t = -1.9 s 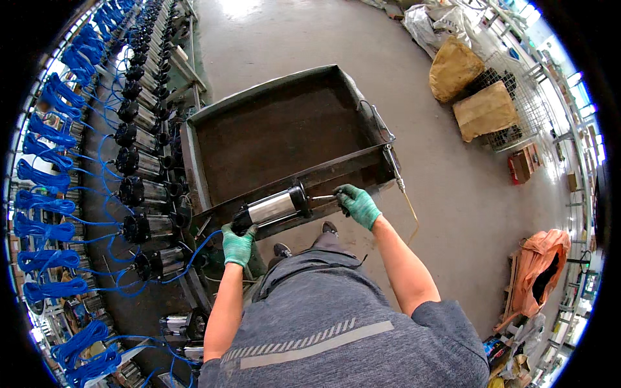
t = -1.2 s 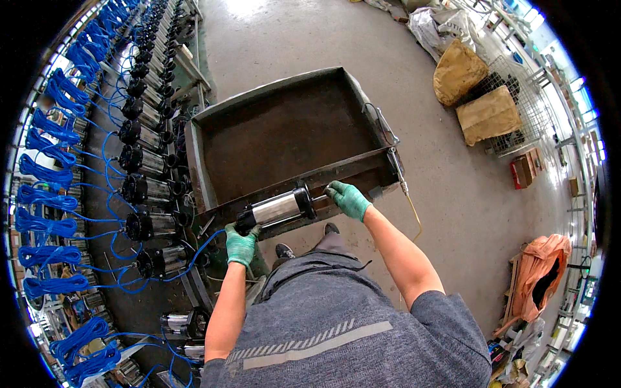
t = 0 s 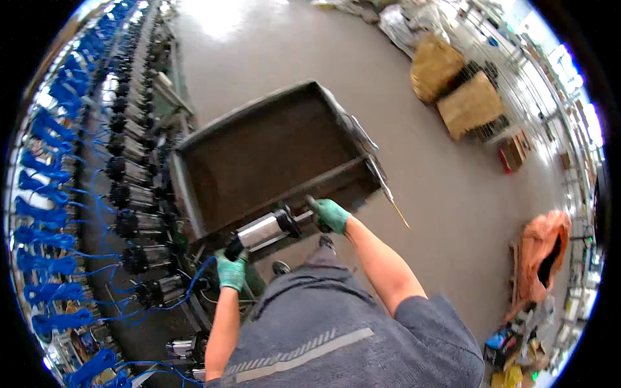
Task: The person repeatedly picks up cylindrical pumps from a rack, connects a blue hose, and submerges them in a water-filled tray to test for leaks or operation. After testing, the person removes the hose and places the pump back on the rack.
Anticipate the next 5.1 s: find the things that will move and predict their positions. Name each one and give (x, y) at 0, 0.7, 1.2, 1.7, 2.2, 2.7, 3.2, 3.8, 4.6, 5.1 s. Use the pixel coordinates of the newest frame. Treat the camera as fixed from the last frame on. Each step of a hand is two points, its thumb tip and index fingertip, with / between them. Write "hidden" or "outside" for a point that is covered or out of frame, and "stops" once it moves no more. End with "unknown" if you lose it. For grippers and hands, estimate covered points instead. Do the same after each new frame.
air inflator nozzle with yellow hose: (379, 178) (379, 178) (379, 178) (379, 178) (379, 178) (379, 178) (374, 172) (353, 219) (338, 227) (339, 225)
right hand: (308, 197)/(308, 214) (313, 204)/(316, 215) (317, 211)/(310, 206) (314, 218)/(308, 208) (314, 219)/(305, 200) (317, 217)/(306, 200) (371, 185)/(384, 179) (330, 196)/(330, 198) (322, 202)/(316, 208) (322, 201)/(319, 205)

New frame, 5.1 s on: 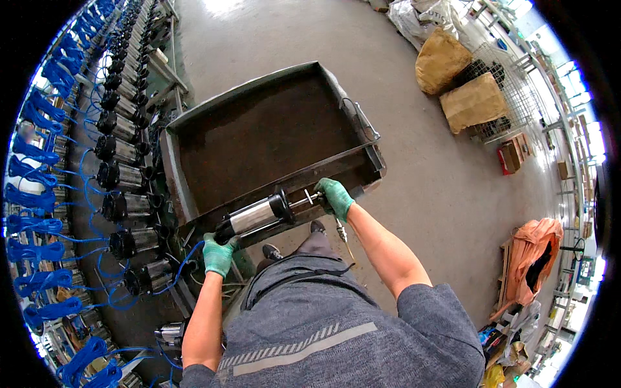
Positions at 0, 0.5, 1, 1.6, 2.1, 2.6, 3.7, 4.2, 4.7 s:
steel cylindrical pump with black ends: (253, 216) (254, 220) (272, 210) stops
metal T-handle valve fitting: (188, 236) (188, 236) (188, 236) (203, 232) (210, 237) (218, 235) (221, 233) stops
air inflator nozzle with yellow hose: (336, 215) (380, 172) (373, 161) (378, 169) stops
left hand: (239, 239)/(217, 234) (238, 241)/(218, 236) (235, 236)/(217, 230) (197, 243)/(192, 233) (201, 241)/(204, 240) (209, 232)/(213, 241) (219, 238)/(218, 231) (216, 240)/(214, 230) (219, 241)/(214, 235)
right hand: (320, 188)/(316, 193) (373, 153)/(378, 154) (352, 147)/(359, 139) (273, 189)/(275, 185) (276, 184)/(280, 181) (277, 183)/(281, 179) (286, 189)/(284, 185) stops

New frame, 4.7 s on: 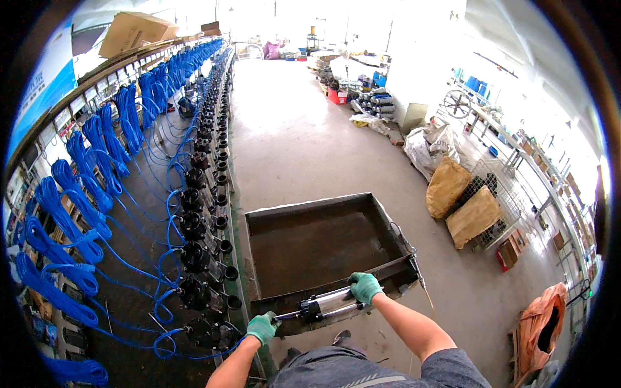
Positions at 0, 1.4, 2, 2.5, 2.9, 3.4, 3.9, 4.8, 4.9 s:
air inflator nozzle with yellow hose: (417, 271) (417, 271) (417, 271) (417, 271) (417, 271) (417, 271) (415, 266) (332, 288) (314, 304)
left hand: (281, 323)/(275, 318) (281, 326)/(272, 322) (277, 320)/(275, 316) (278, 319)/(280, 312) (280, 317)/(273, 313) (276, 314)/(277, 317) (245, 332)/(239, 328) (319, 283)/(317, 277) (283, 291)/(288, 289)
right hand: (353, 284)/(350, 281) (351, 284)/(348, 282) (350, 284)/(348, 282) (350, 284)/(348, 280) (351, 284)/(348, 281) (351, 285)/(348, 282) (411, 272)/(415, 269) (332, 318)/(328, 309) (334, 317)/(329, 307)

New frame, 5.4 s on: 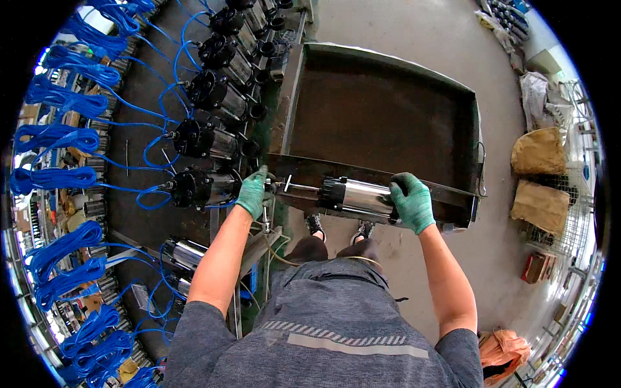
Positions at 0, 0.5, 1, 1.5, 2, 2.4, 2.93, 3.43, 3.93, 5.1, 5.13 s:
steel cylindrical pump with black ends: (365, 198) (365, 199) (367, 199) (365, 198) (365, 199) (365, 199) (365, 199) (382, 192) (414, 143) (375, 137) (375, 137)
air inflator nozzle with yellow hose: (266, 202) (269, 202) (270, 201) (266, 201) (440, 210) (466, 216) (476, 212) stops
blue pump cable: (222, 205) (222, 205) (222, 205) (222, 205) (222, 205) (222, 205) (260, 189) (270, 212) (338, 138) (315, 135) (315, 134)
left hand: (263, 165)/(269, 176) (273, 168)/(279, 181) (278, 170)/(282, 182) (264, 163)/(269, 169) (417, 187)/(414, 174) (299, 215)/(296, 207) (265, 200)/(256, 185) (251, 229)/(246, 219) (327, 151)/(325, 141) (315, 137)/(308, 143) (315, 137)/(308, 143)
right hand: (393, 185)/(393, 180) (397, 186)/(396, 183) (399, 185)/(397, 180) (395, 189)/(395, 179) (436, 238)/(440, 226) (461, 230)/(463, 229) (428, 205)/(429, 192) (422, 189)/(418, 186) (436, 143)/(438, 137) (434, 148)/(436, 137) (441, 153)/(442, 142)

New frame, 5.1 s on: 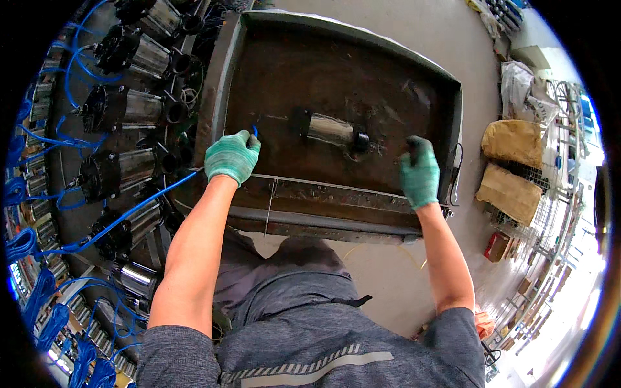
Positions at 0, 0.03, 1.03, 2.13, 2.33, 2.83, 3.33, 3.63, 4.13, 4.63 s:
right hand: (406, 154)/(410, 140) (413, 159)/(417, 146) (426, 170)/(426, 177) stops

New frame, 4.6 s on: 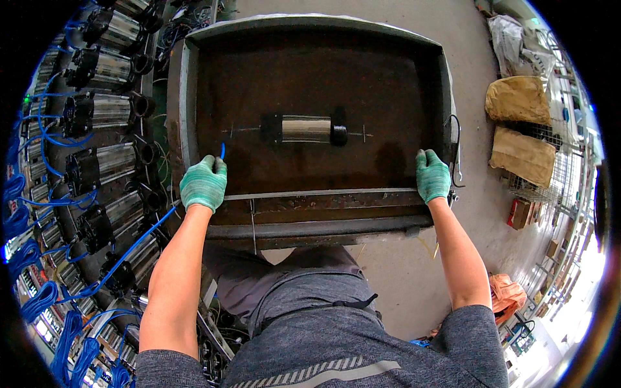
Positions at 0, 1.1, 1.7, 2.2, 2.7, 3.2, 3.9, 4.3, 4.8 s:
steel cylindrical pump with black ends: (306, 129) (306, 129) (306, 129) (306, 129) (306, 129) (308, 128) (313, 135) (302, 141) (296, 143)
blue pump cable: (222, 152) (223, 152) (224, 152) (224, 152) (222, 156) (238, 181) stops
left hand: (219, 159)/(214, 167) (218, 159)/(213, 167) (218, 158)/(213, 166) (218, 158)/(212, 166) (214, 159)/(210, 151) (322, 141)/(316, 136) (313, 133)/(302, 129) (297, 144)/(287, 141) (288, 147)/(282, 146)

